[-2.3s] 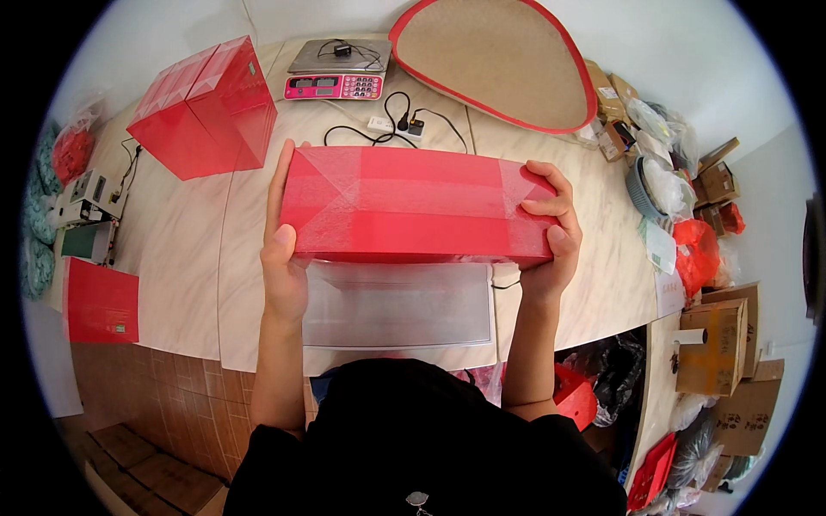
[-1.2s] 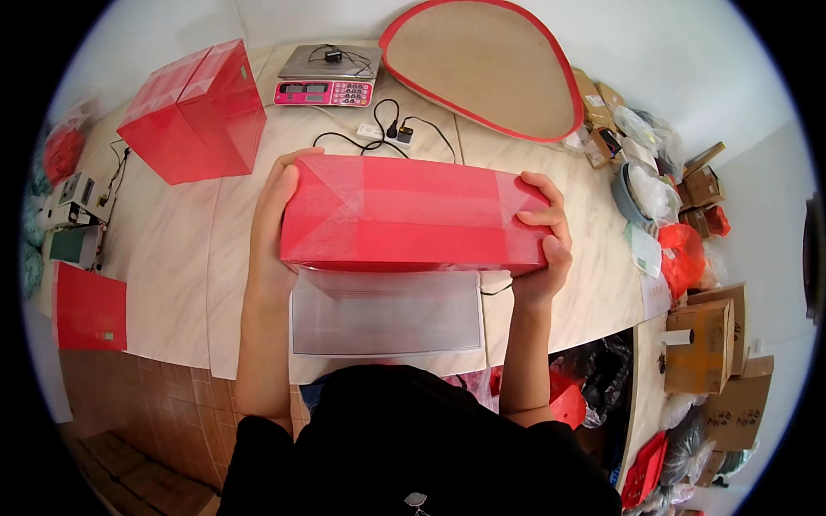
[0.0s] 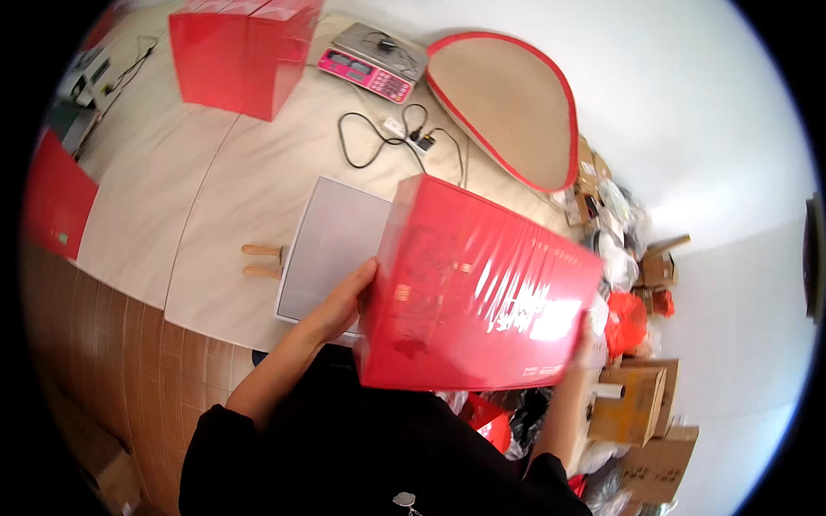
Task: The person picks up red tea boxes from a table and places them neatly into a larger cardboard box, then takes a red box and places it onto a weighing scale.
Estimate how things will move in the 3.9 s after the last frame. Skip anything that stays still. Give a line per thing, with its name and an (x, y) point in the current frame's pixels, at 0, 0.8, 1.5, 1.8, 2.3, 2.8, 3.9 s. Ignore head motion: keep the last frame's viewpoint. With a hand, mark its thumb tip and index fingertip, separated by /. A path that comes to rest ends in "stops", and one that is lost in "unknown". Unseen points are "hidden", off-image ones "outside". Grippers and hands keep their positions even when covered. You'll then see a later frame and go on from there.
red shrink-wrapped tea box: (471, 290) (470, 328) (495, 322) (481, 312) (444, 265) (480, 309) (497, 341)
left hand: (372, 266)/(396, 266) (453, 323)/(454, 292) (418, 361)/(419, 370) (385, 356)/(393, 361) (362, 332)/(375, 335) (384, 306)/(410, 309) (411, 375)/(414, 355)
right hand: (585, 314)/(574, 300) (519, 371)/(504, 358) (541, 381)/(572, 314) (528, 375)/(555, 299) (497, 304)/(517, 217) (601, 314)/(589, 303) (592, 362)/(605, 309)

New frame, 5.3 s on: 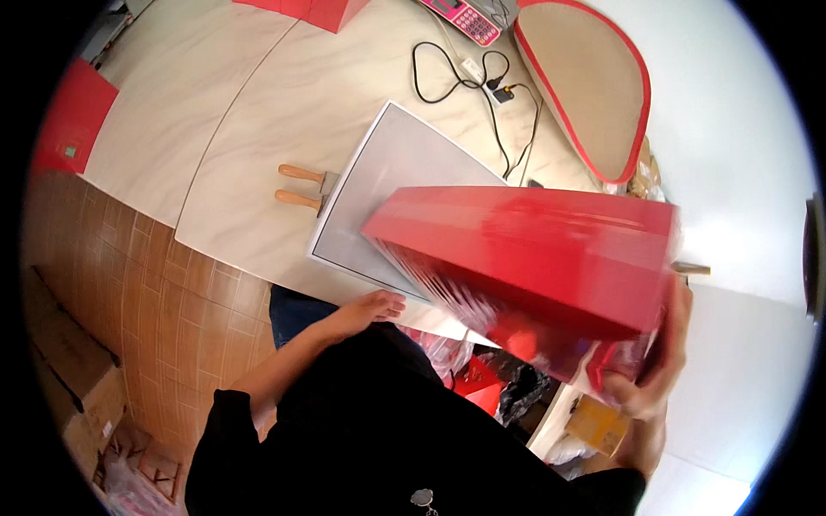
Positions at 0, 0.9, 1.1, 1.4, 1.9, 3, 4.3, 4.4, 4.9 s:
red shrink-wrapped tea box: (542, 273) (497, 313) (485, 291) (464, 267) (442, 221) (429, 233) (463, 232) (457, 234) (467, 248)
left hand: (392, 294)/(403, 299) (491, 346)/(493, 280) (456, 295)/(454, 250) (388, 215)/(398, 207) (342, 175)/(352, 184) (343, 191)/(338, 179) (335, 199)/(351, 188) (340, 199)/(348, 192) (402, 195)/(396, 191)
right hand: (611, 373)/(662, 274) (547, 344)/(528, 326) (546, 332)/(526, 317) (550, 303)/(531, 292) (527, 254)/(508, 244) (515, 266)/(500, 257) (532, 305)/(517, 286) (528, 304)/(514, 289) (534, 293)/(518, 284)

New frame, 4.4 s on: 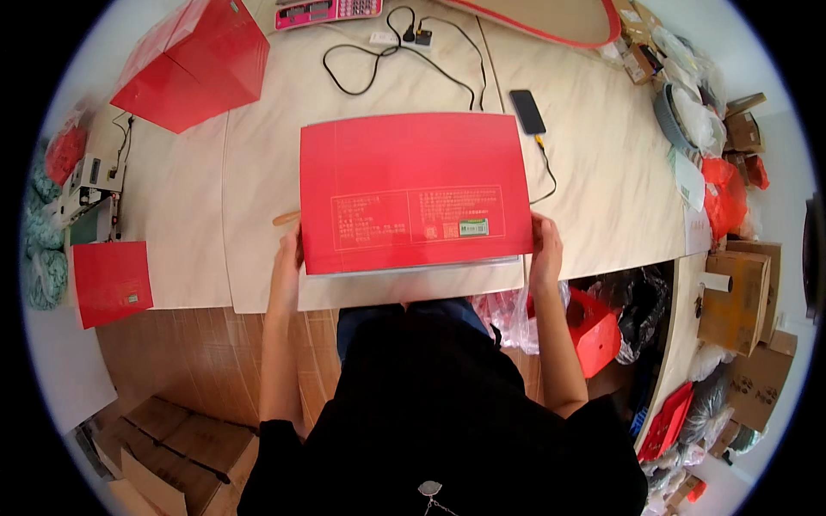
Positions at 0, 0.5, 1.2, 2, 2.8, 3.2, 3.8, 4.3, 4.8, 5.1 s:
red shrink-wrapped tea box: (414, 192) (448, 196) (357, 194) (408, 196) (405, 163) (406, 222) (399, 167) (407, 147) (410, 187) (414, 227)
left hand: (287, 228)/(307, 215) (343, 192)/(351, 188) (251, 210)/(262, 213) (319, 216)/(301, 191) (311, 186)/(314, 173) (309, 236)/(308, 212) (314, 170)/(305, 155) (245, 191)/(271, 156) (250, 252)/(280, 215) (284, 297)/(302, 268)
right hand: (550, 219)/(530, 209) (561, 202)/(542, 201) (470, 177)/(463, 176) (527, 192)/(523, 182) (513, 159)/(506, 141) (514, 214)/(515, 191) (503, 152)/(498, 141) (578, 174)/(552, 155) (572, 226)/(550, 209) (548, 276)/(535, 263)

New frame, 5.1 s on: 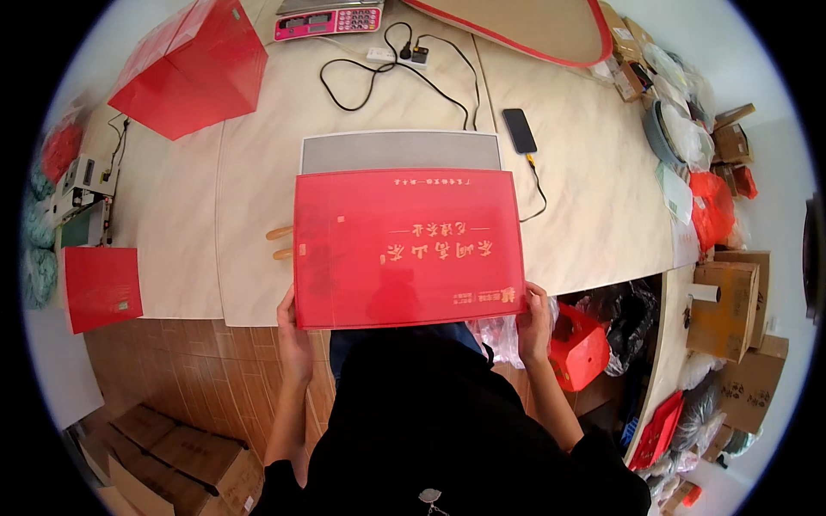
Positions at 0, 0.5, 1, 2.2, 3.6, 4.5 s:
red shrink-wrapped tea box: (408, 248) (406, 258) (413, 317) (397, 286) (421, 188) (353, 331)
left hand: (278, 315)/(295, 286) (299, 304)/(304, 301) (309, 359)/(314, 358) (307, 336)/(319, 316) (307, 276)/(348, 243) (249, 305)/(300, 277)
right hand: (538, 295)/(525, 282) (513, 284)/(503, 286) (531, 336)/(517, 333) (507, 306)/(491, 298) (419, 470)/(630, 431) (513, 328)/(498, 309)

